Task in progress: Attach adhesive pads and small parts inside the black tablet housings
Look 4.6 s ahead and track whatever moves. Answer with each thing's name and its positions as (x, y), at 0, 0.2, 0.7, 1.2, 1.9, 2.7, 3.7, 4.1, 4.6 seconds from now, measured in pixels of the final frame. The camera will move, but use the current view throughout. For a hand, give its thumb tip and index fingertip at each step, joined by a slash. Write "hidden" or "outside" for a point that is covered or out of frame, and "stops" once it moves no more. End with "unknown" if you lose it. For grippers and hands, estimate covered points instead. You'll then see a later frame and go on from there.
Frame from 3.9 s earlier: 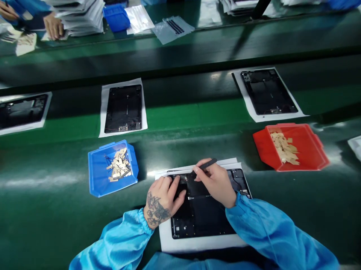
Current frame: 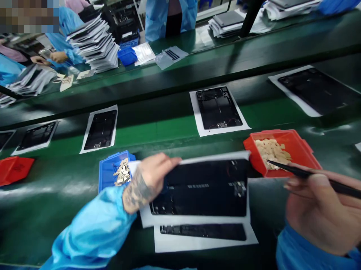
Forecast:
black tweezers: (316, 178) (308, 182) (269, 177) (246, 175) (254, 180) (294, 187) (338, 177) (333, 177) (321, 182)
black tablet housing with white sheet: (200, 188) (171, 131) (151, 121) stops
small adhesive-backed flex part: hidden hidden hidden hidden (114, 166) (263, 184) (303, 159) (302, 167) (295, 165)
left hand: (166, 164)/(180, 159) (152, 110)/(157, 110) (128, 116)/(128, 115) (124, 167)/(126, 166) (114, 166)/(114, 169) (269, 184)/(260, 182) (285, 151)/(291, 152) (305, 165)/(297, 164) (291, 164)/(297, 161)
right hand: (302, 176)/(313, 172) (293, 177)/(304, 174) (258, 173)/(261, 170) (236, 172)/(240, 171) (248, 174)/(244, 178) (268, 185)/(270, 193) (321, 166)/(313, 169) (308, 168)/(303, 170) (297, 171)/(291, 166)

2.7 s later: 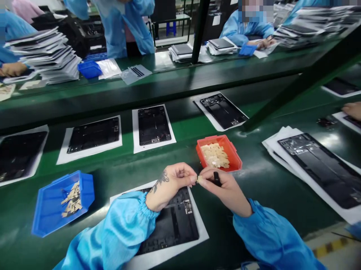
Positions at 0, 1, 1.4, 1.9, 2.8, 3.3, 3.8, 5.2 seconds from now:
black tweezers: (216, 178) (244, 165) (242, 166) (236, 170) (235, 157) (168, 198) (147, 233) (154, 171)
small adhesive-backed flex part: (197, 179) (226, 155) (224, 162) (220, 161) (163, 173) (140, 201) (130, 203) (147, 190)
left hand: (199, 179)/(195, 178) (216, 150)/(220, 151) (223, 159)/(220, 160) (218, 160)/(221, 157) (159, 174)/(159, 159) (130, 203)/(141, 194) (119, 206)/(132, 196) (122, 198)/(127, 188)
right hand: (201, 180)/(203, 186) (235, 158)/(233, 162) (228, 161)/(228, 163) (224, 164)/(219, 162) (226, 153)/(223, 153) (171, 198)/(159, 194) (143, 228)/(121, 227) (148, 173)/(155, 169)

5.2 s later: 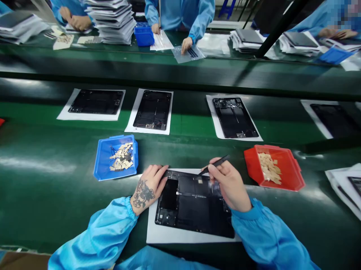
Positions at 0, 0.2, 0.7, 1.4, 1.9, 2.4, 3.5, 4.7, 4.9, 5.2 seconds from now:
black tweezers: (214, 165) (204, 164) (190, 162) (187, 164) (186, 169) (185, 170) (185, 173) (191, 174) stops
small adhesive-backed flex part: (200, 180) (191, 177) (175, 174) (173, 175) (172, 178) stops
left hand: (165, 176)/(170, 169) (164, 176)/(169, 172) (166, 183)/(171, 181) (167, 186)/(173, 184) (166, 190)/(169, 188) (165, 190)/(169, 187) (168, 188)/(168, 178) stops
right hand: (210, 165)/(212, 162) (200, 164)/(202, 162) (187, 160)/(190, 159) (183, 164)/(186, 163) (179, 170)/(182, 169) (178, 171)/(180, 170) (178, 173)/(179, 173) (183, 174)/(184, 173) stops

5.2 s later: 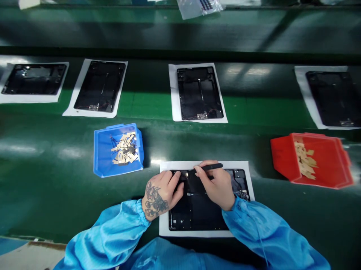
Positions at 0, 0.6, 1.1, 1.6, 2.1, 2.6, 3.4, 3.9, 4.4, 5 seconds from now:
black tweezers: (207, 168) (205, 170) (205, 177) (200, 180) (217, 163) (215, 134) (251, 76) outside (332, 153) (248, 175)
black tablet housing with white sheet: (208, 200) (208, 200) (208, 200) (208, 200) (208, 200) (208, 202) (201, 175) (153, 79) stops
black tablet housing with white sheet: (199, 93) (199, 93) (199, 93) (199, 93) (199, 93) (199, 93) (217, 86) (301, 58) (268, 189) (216, 198)
left hand: (181, 184)/(180, 172) (182, 186)/(186, 173) (181, 188)/(186, 174) (180, 188)/(185, 177) (181, 185)/(184, 172) (185, 169)/(184, 162) (182, 138)/(187, 138) (150, 44)/(147, 41) (126, 147)/(127, 148) (127, 143)/(128, 146)
right hand: (198, 168)/(199, 167) (197, 169)/(197, 169) (196, 176)/(197, 174) (191, 181)/(191, 180) (210, 160)/(213, 162) (210, 138)/(205, 140) (242, 85)/(249, 83) outside (310, 150)/(294, 147) (239, 171)/(235, 158)

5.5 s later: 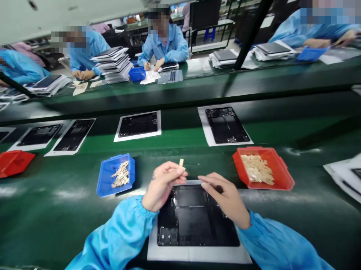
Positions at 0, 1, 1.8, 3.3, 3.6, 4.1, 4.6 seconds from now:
black tweezers: (218, 188) (243, 176) (271, 188) (299, 191) (304, 191) (308, 191) (309, 194)
small adhesive-backed flex part: (182, 163) (218, 167) (242, 181) (272, 179) (273, 173) (277, 173) (277, 177)
left hand: (183, 169)/(183, 170) (113, 167)/(113, 168) (238, 180)/(235, 175) (280, 182)/(270, 179) (268, 165)/(261, 167) (273, 167)/(276, 168) (279, 174)/(275, 177)
right hand: (203, 184)/(197, 179) (224, 170)/(218, 166) (248, 180)/(245, 180) (277, 181)/(275, 182) (286, 179)/(282, 180) (289, 180)/(285, 180) (286, 180)/(284, 179)

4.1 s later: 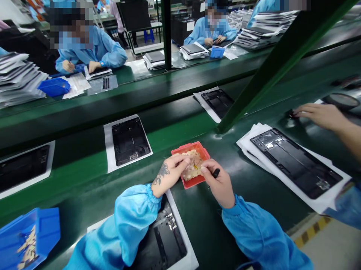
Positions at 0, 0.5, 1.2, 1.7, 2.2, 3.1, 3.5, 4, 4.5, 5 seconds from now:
black tweezers: (215, 173) (216, 176) (210, 177) (212, 167) (99, 228) (95, 264) outside (121, 194) (117, 203) (122, 201)
black tablet housing with white sheet: (155, 239) (155, 239) (155, 239) (155, 239) (155, 239) (155, 239) (155, 239) (155, 239) (141, 237) (129, 240)
small adhesive-backed flex part: (195, 164) (195, 170) (188, 170) (136, 196) (82, 233) (79, 224) (69, 236) (110, 218) (106, 224) (107, 223)
left hand: (190, 161)/(195, 160) (193, 167)/(193, 169) (184, 169)/(186, 171) (131, 195)/(139, 182) (73, 232)/(92, 215) (69, 225)/(86, 209) (61, 236)/(98, 203) (97, 237)/(108, 224) (100, 242)/(104, 235) (104, 240)/(108, 229)
right hand: (203, 168)/(202, 169) (202, 169)/(200, 168) (200, 171)/(198, 172) (201, 159)/(196, 161) (91, 237)/(91, 223) (95, 251)/(71, 259) (96, 258)/(53, 269) (114, 199)/(123, 193) (108, 205)/(119, 200) (114, 206)/(119, 203)

